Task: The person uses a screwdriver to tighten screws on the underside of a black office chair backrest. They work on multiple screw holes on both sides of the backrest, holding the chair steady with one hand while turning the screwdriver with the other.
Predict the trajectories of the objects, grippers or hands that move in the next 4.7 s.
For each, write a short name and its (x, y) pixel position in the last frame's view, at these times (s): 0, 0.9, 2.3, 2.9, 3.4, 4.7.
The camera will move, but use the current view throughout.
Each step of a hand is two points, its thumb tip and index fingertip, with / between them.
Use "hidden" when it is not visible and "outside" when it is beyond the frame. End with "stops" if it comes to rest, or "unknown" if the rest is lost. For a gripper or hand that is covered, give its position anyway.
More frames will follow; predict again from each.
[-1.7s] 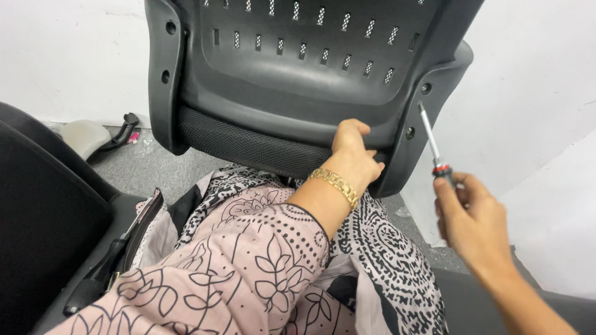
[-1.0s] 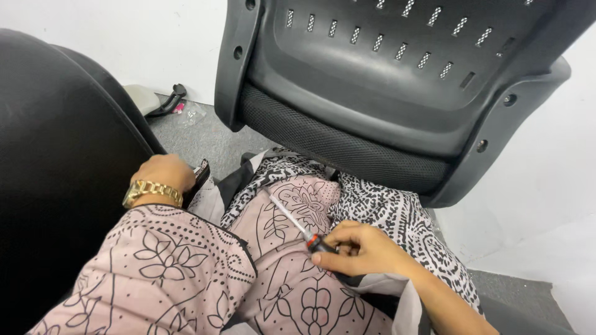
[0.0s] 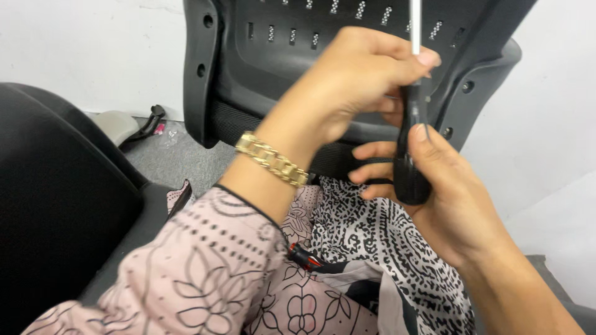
large black-handled screwdriver: (413, 116) (482, 139) (502, 139) (508, 99) (548, 105) (492, 148)
left hand: (432, 58)/(434, 71) (451, 151)/(466, 86) (429, 184)/(458, 111) (430, 185)/(453, 112) (425, 183)/(450, 110) (393, 149)/(424, 102)
right hand: (428, 136)/(388, 137) (488, 150)/(469, 161) (494, 156)/(499, 150) (510, 108)/(519, 106) (556, 95)/(541, 111) (505, 151)/(475, 155)

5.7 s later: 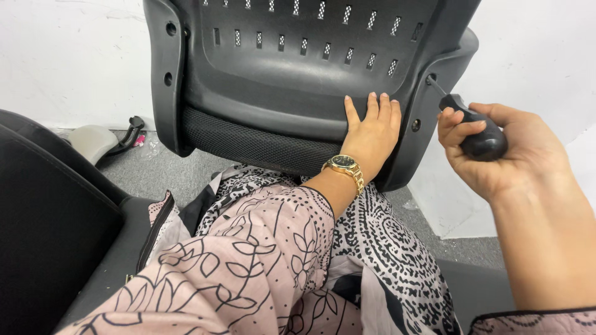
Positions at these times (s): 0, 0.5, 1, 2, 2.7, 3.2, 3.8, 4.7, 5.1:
large black-handled screwdriver: (461, 114) (448, 118) (461, 119) (455, 146) (441, 145) (439, 151) (421, 161) (433, 135) (427, 115)
black office chair with slotted backrest: (300, 79) (299, 75) (293, 74) (299, 72) (302, 59) (303, 61) (294, 73) stops
left hand: (383, 133)/(392, 100) (384, 133)/(394, 98) (380, 133)/(391, 97) (362, 143)/(387, 102) (375, 139)/(393, 100) (365, 141)/(393, 100) (419, 89)/(407, 93) (424, 81)/(408, 93) (413, 105)/(407, 80)
right hand: (476, 105)/(450, 117) (458, 109)/(450, 119) (468, 109)/(460, 120) (457, 144)/(444, 150) (448, 145)/(422, 147) (452, 153)/(424, 155) (441, 166)/(408, 166) (458, 135)/(415, 130) (452, 110)/(413, 108)

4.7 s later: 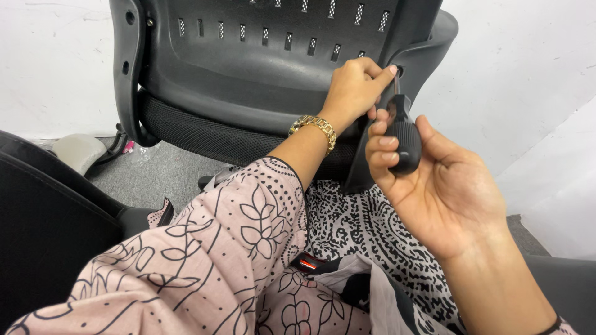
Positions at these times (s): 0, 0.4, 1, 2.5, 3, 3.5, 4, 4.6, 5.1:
large black-handled screwdriver: (400, 119) (394, 100) (397, 115) (381, 141) (377, 122) (373, 120) (397, 114) (390, 121) (383, 115)
left hand: (397, 68)/(383, 81) (389, 93)/(383, 69) (388, 98)/(378, 74) (395, 81)/(382, 79) (390, 72)/(382, 76) (391, 75)/(383, 83) (397, 73)/(379, 78) (394, 77)/(380, 79) (393, 75)/(385, 84)
right hand: (425, 119)/(382, 115) (418, 94)/(379, 93) (405, 111)/(392, 125) (375, 139)/(375, 148) (391, 118)/(359, 108) (384, 100)/(360, 115) (410, 110)/(392, 102) (397, 118)/(382, 115) (394, 105)/(368, 102)

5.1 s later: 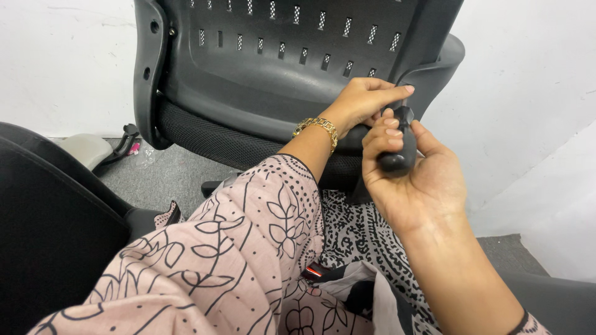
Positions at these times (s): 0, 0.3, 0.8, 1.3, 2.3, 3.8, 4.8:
large black-handled screwdriver: (402, 128) (398, 127) (395, 152) (404, 141) (403, 146) (411, 133) (405, 153)
left hand: (409, 90)/(400, 98) (413, 89)/(402, 96) (409, 102)/(398, 96) (410, 96)/(397, 92) (409, 96)/(399, 93) (415, 93)/(396, 87) (387, 78)/(394, 82)
right hand: (413, 120)/(388, 116) (409, 115)/(385, 116) (396, 145)/(388, 151) (414, 141)/(388, 131) (402, 135)/(394, 148) (420, 129)/(397, 122) (401, 139)/(392, 152)

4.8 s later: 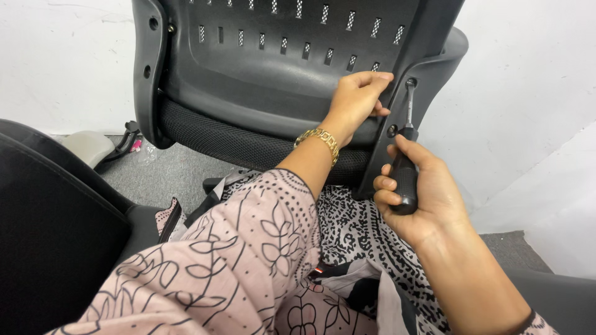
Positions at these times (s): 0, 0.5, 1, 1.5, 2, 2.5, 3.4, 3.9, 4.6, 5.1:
large black-handled screwdriver: (407, 152) (404, 160) (419, 161) (434, 146) (460, 120) (451, 125) (457, 122) (454, 114) (454, 158) (432, 141)
black office chair with slotted backrest: (283, 78) (287, 80) (289, 80) (294, 82) (296, 83) (293, 82) (292, 80) (288, 77) (294, 81) (295, 86)
left hand: (388, 76)/(395, 79) (358, 129)/(366, 155) (340, 111)/(351, 145) (349, 105)/(358, 143) (351, 110)/(361, 145) (348, 108)/(360, 139) (342, 108)/(357, 138) (340, 106)/(349, 136) (332, 100)/(361, 144) (344, 121)/(352, 142)
right hand: (402, 137)/(393, 150) (403, 157)/(390, 167) (419, 154)/(401, 164) (444, 142)/(417, 148) (482, 115)/(456, 123) (456, 121)/(448, 135) (463, 114)/(459, 129) (458, 135)/(463, 116) (438, 159)/(436, 171) (389, 162)/(415, 151)

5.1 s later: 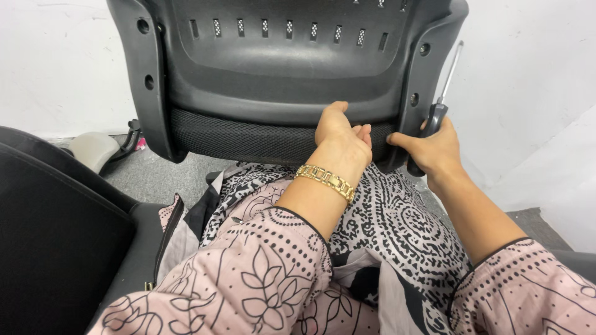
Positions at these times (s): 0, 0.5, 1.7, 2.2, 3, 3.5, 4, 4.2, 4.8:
large black-handled screwdriver: (436, 114) (406, 134) outside (422, 2) outside outside outside outside (462, 4)
black office chair with slotted backrest: (287, 67) (270, 61) (260, 64) (262, 71) (270, 70) (280, 67) (275, 64) (279, 63) (271, 65)
left hand: (341, 101)/(351, 122) (339, 95)/(311, 133) (224, 86)/(193, 95) (310, 71)/(253, 55) (309, 111)/(301, 75) (330, 143)/(331, 87) (335, 124)/(351, 80) (336, 126)/(348, 85) (357, 116)/(356, 82)
right hand: (392, 140)/(419, 126) (368, 148)/(391, 148) outside outside/(391, 16) outside/(412, 9) outside/(434, 6) outside outside/(440, 4) (423, 7)/(442, 2)

